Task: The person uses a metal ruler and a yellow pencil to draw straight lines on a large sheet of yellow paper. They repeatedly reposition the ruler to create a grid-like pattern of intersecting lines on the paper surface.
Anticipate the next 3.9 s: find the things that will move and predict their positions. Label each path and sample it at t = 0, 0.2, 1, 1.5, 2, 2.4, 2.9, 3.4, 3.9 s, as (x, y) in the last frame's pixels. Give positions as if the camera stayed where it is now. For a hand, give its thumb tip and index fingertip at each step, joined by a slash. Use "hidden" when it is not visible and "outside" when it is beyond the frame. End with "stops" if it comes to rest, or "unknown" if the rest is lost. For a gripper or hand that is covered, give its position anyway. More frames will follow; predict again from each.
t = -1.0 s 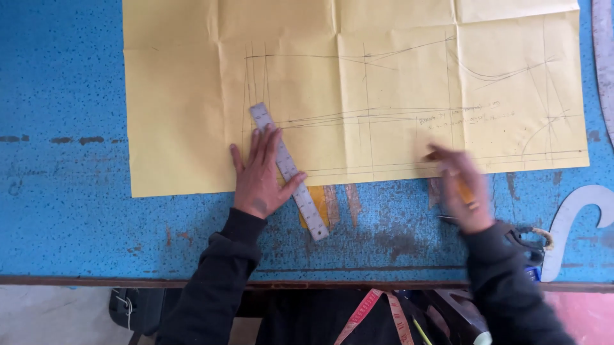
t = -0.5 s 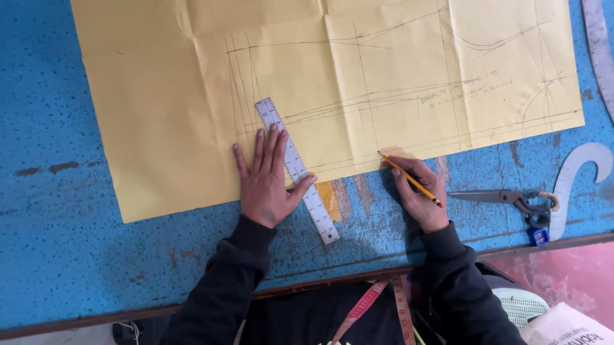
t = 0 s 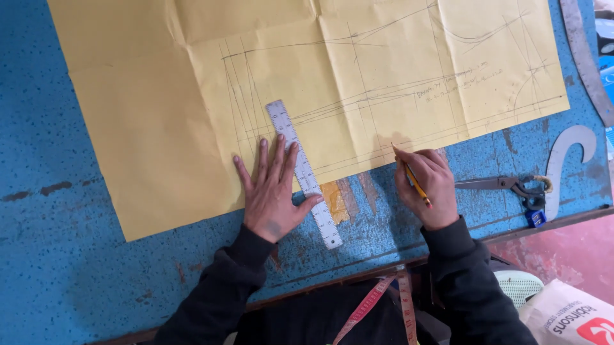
metal ruler: (304, 174) (313, 166) (411, 123) (422, 121) (427, 125) stops
yellow pencil: (413, 177) (422, 190) (490, 151) (492, 147) (493, 146) (490, 144) (490, 142) (476, 139) (381, 183)
left hand: (324, 197)/(293, 143) (318, 190)/(320, 133) (393, 135)/(448, 108) (398, 134)/(457, 106) (394, 137)/(459, 111) (393, 141)/(458, 117) stops
right hand: (399, 163)/(395, 154) (411, 175)/(410, 162) (486, 147)/(495, 135) (488, 145)/(500, 132) (488, 144)/(500, 128) (485, 143)/(498, 128) (483, 139)/(497, 127) (469, 137)/(481, 128) (372, 185)/(381, 164)

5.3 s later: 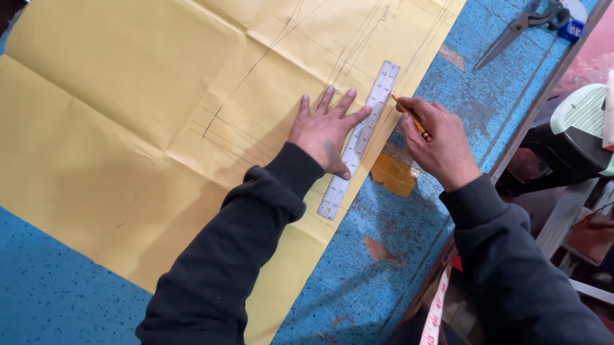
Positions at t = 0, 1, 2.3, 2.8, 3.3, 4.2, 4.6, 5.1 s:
metal ruler: (359, 140) (345, 167) (323, 198) (314, 226) (349, 156) (336, 173) (352, 166) (347, 179)
yellow pencil: (412, 118) (386, 189) (389, 336) (523, 293) (426, 163) (438, 155) (427, 142) (448, 146)
left hand: (345, 180)/(368, 108) (329, 206)/(358, 137) (309, 234)/(334, 162) (317, 225)/(314, 186) (349, 160)/(358, 124) (340, 207)/(318, 191) (350, 170)/(357, 132) (353, 195)/(350, 162)
right hand: (403, 114)/(396, 100) (375, 189)/(365, 169) (377, 337)/(347, 308) (515, 294)/(497, 269) (420, 169)/(404, 142) (428, 158)/(414, 137) (417, 145)/(404, 121) (446, 149)/(428, 127)

